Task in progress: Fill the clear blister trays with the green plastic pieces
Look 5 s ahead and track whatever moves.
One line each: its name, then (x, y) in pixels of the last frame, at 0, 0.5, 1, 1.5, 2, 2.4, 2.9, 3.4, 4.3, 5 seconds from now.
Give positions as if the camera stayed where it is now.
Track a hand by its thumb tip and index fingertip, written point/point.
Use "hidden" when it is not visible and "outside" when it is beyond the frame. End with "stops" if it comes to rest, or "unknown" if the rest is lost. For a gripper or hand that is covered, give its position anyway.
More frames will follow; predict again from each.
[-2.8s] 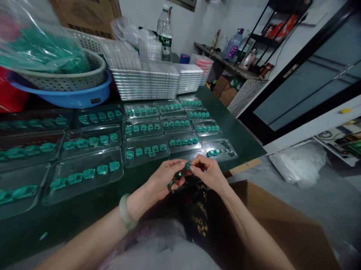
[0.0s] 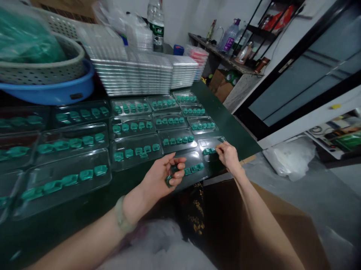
handful of green plastic pieces: (171, 174) (167, 166) (168, 171) hidden hidden hidden hidden hidden hidden hidden
green plastic piece: hidden hidden (176, 160) (175, 165) (175, 165) (177, 166) (176, 168) (174, 169) (175, 177) (170, 172)
left hand: (176, 156)/(183, 161) (167, 151)/(173, 152) (172, 157)/(177, 159) (175, 160)/(176, 171) (174, 163)/(173, 169) (175, 164)/(179, 168) (176, 166)/(176, 171) (174, 169)/(174, 177) (171, 181)/(172, 191) (169, 172)/(170, 179)
right hand: (218, 148)/(216, 151) (173, 179)/(169, 170) (183, 163)/(182, 162) (176, 172)/(175, 162) (179, 168)/(178, 160) (183, 168)/(181, 160) (181, 170)/(180, 162) (180, 172)/(175, 166) (179, 178)/(179, 176) (177, 174)/(172, 174)

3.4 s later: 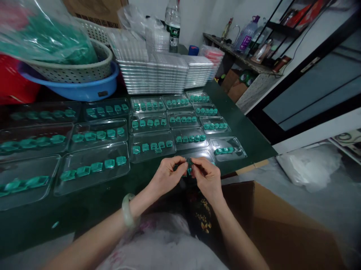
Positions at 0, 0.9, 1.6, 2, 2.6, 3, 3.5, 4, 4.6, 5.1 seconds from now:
handful of green plastic pieces: hidden hidden hidden hidden hidden hidden hidden (165, 164) (167, 165) (181, 168)
green plastic piece: (189, 164) (190, 171) (185, 165) (183, 163) (194, 168) (194, 169) (230, 157) (240, 148) (235, 147) (237, 150)
left hand: (189, 164)/(188, 172) (185, 175)/(186, 184) (182, 166)/(183, 173) (186, 163)/(186, 165) (191, 170)/(193, 170) (188, 169)/(196, 170) (182, 167)/(187, 164) (171, 161)/(174, 155) (173, 162)/(177, 156) (179, 156)/(190, 152)
right hand: (194, 167)/(189, 161) (192, 172)/(192, 171) (191, 169)/(186, 169) (194, 172)/(189, 161) (196, 173)/(196, 166) (195, 172)/(196, 166) (232, 160)/(234, 154) (240, 148)/(239, 145) (235, 149)/(231, 149) (237, 153)/(235, 144)

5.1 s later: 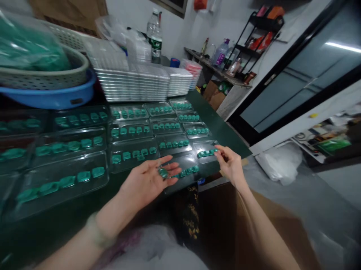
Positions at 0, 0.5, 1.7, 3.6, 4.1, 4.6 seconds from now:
left hand: (160, 162)/(172, 157) (164, 158)/(178, 158) (170, 174)/(170, 168) unknown
right hand: (216, 155)/(213, 147) (175, 177)/(169, 170) (173, 172)/(172, 175) unknown

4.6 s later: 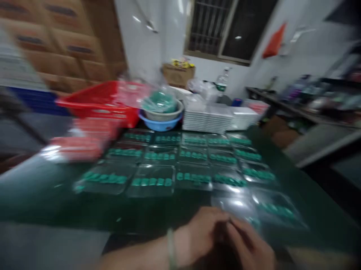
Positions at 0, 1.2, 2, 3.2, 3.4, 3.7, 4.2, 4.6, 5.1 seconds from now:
green plastic piece: hidden (302, 214) (311, 216) hidden hidden hidden hidden hidden hidden
green plastic piece: hidden hidden hidden (244, 216) (253, 218) (319, 221) (303, 214) (297, 209) (296, 209)
left hand: (231, 215)/(229, 222) (216, 198)/(217, 198) (223, 199)/(223, 197) (250, 211)/(246, 223) (253, 217)/(255, 225) (237, 207)/(238, 208) (236, 208)/(236, 208) (237, 208)/(237, 209) (233, 208)/(233, 210)
right hand: (232, 227)/(230, 224) (304, 213)/(299, 210) (312, 212)/(311, 212) (248, 218)/(245, 212) (260, 222)/(258, 216) (321, 221)/(319, 220) (303, 213)/(302, 212) (300, 209)/(295, 207) (296, 207)/(292, 208)

